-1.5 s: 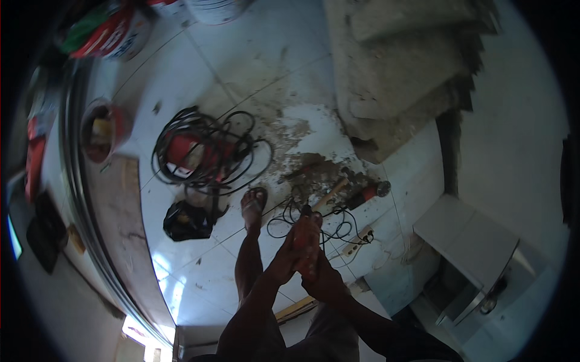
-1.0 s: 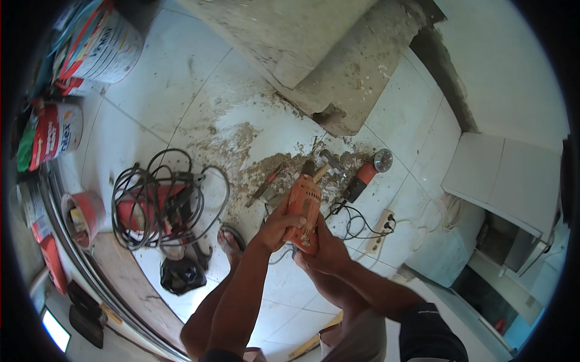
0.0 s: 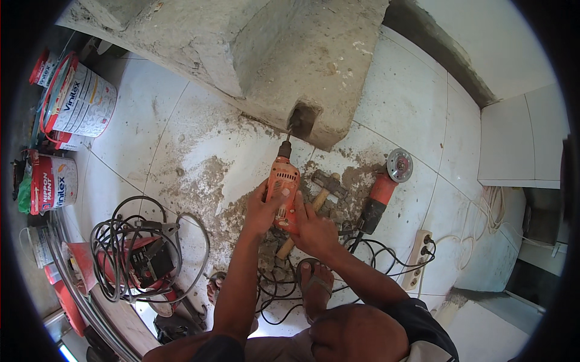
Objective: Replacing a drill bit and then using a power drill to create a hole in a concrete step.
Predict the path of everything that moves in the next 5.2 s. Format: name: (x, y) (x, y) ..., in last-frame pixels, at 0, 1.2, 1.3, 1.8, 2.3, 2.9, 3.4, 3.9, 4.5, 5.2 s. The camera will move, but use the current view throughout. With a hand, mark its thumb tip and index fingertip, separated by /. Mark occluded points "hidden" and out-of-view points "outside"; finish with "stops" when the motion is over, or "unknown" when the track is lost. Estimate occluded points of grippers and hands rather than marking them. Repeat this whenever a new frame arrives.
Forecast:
orange corded power drill: (283, 188) (276, 185) (276, 186) (273, 186) (274, 187) (276, 184) (285, 183) (281, 177) stops
left hand: (284, 192)/(279, 179) (275, 190)/(271, 175) (274, 191)/(270, 176) (272, 191)/(268, 176) (272, 192)/(268, 176) (274, 188)/(271, 174) (283, 187)/(277, 173) (278, 178)/(275, 167) (282, 179)/(278, 166) (283, 177)/(278, 164)
right hand: (293, 235)/(301, 193) (279, 237)/(294, 194) (278, 237)/(293, 194) (275, 235)/(290, 195) (273, 236)/(290, 196) (278, 235)/(293, 192) (292, 234)/(303, 189) (283, 225)/(297, 182) stops

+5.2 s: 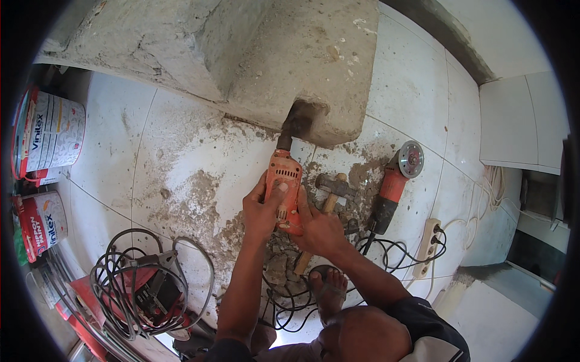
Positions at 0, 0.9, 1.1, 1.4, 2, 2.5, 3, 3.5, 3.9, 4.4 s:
orange corded power drill: (283, 184) (286, 181) (285, 181) (286, 180) (286, 178) (287, 177) (287, 176) (285, 177) (288, 175) (290, 174)
left hand: (283, 187)/(275, 170) (283, 182)/(277, 168) (282, 182)/(277, 168) (283, 181)/(277, 167) (286, 178)/(280, 165) (286, 177)/(281, 166) stops
right hand: (292, 237)/(305, 187) (296, 233)/(308, 181) (295, 233)/(307, 181) (297, 232)/(308, 180) (301, 229)/(309, 181) (302, 230)/(310, 180) (302, 228)/(310, 178) (303, 228)/(309, 177) stops

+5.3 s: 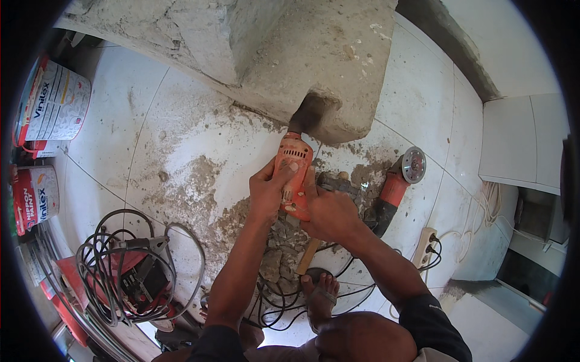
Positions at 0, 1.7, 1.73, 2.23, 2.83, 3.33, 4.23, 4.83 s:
orange corded power drill: (293, 167) (298, 162) (298, 163) (296, 160) (298, 156) (297, 145) (298, 155) (296, 155)
left hand: (292, 165)/(290, 156) (298, 159)/(296, 153) (297, 158)/(296, 152) (291, 154)/(296, 152) (287, 149)/(298, 150) (279, 146)/(295, 145) (300, 154)/(291, 147) (298, 151)/(294, 151)
right hand: (306, 224)/(314, 170) (315, 219)/(320, 164) (315, 219)/(320, 163) (321, 206)/(321, 195) (317, 203)/(316, 182) (303, 197)/(300, 182) (303, 205)/(318, 159) (309, 198)/(315, 159)

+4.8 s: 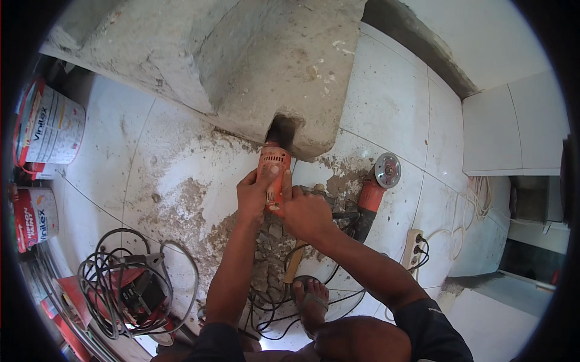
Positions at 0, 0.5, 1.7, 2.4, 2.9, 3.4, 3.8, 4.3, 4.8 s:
orange corded power drill: (274, 172) (272, 169) (266, 213) (263, 206) stops
left hand: (275, 168)/(273, 168) (278, 171)/(276, 169) (276, 229)/(269, 214) (272, 224)/(263, 208) (271, 221)/(262, 204) stops
right hand: (289, 210)/(292, 174) (288, 204)/(290, 170) (280, 262)/(289, 223) (271, 257)/(286, 217) (270, 255)/(285, 215) (271, 255)/(285, 216) (270, 249)/(286, 212) (266, 250)/(284, 211) (267, 257)/(285, 212)

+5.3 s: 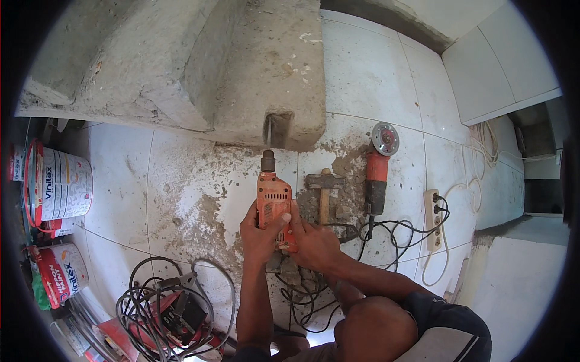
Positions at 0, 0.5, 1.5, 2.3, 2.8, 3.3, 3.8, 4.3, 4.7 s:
orange corded power drill: (274, 202) (265, 201) (256, 198) (265, 198) (271, 198) (268, 196) (263, 192) (268, 201) (287, 198)
left hand: (285, 215)/(273, 199) (275, 215)/(263, 196) (270, 212)/(257, 191) (277, 210)/(265, 193) (282, 209)/(269, 192) (280, 208)/(266, 190) (277, 206)/(260, 187) (267, 207)/(255, 199) (286, 211)/(272, 197)
right hand: (289, 250)/(295, 202) (274, 251)/(287, 204) (258, 254)/(285, 198) (269, 251)/(292, 195) (276, 249)/(298, 195) (269, 250)/(294, 195) (264, 249)/(287, 195) (271, 253)/(292, 196) (302, 249)/(313, 190)

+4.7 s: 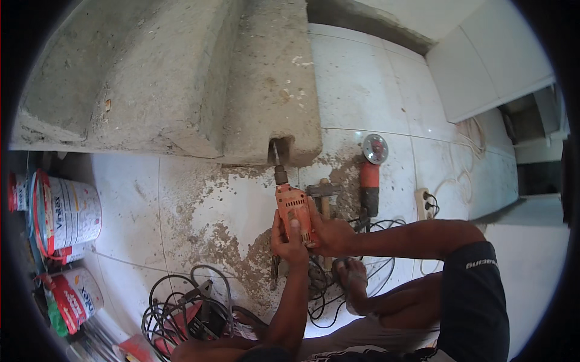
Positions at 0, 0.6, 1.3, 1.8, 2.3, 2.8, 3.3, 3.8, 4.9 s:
orange corded power drill: (294, 210) (275, 212) (276, 209) (277, 209) stops
left hand: (294, 222)/(280, 211) (269, 217)/(260, 209) unknown
right hand: (310, 253)/(316, 201) (286, 246)/(296, 234) (282, 244)/(294, 236) (282, 245)/(292, 236) (283, 245)/(294, 236) (289, 247)/(298, 234) stops

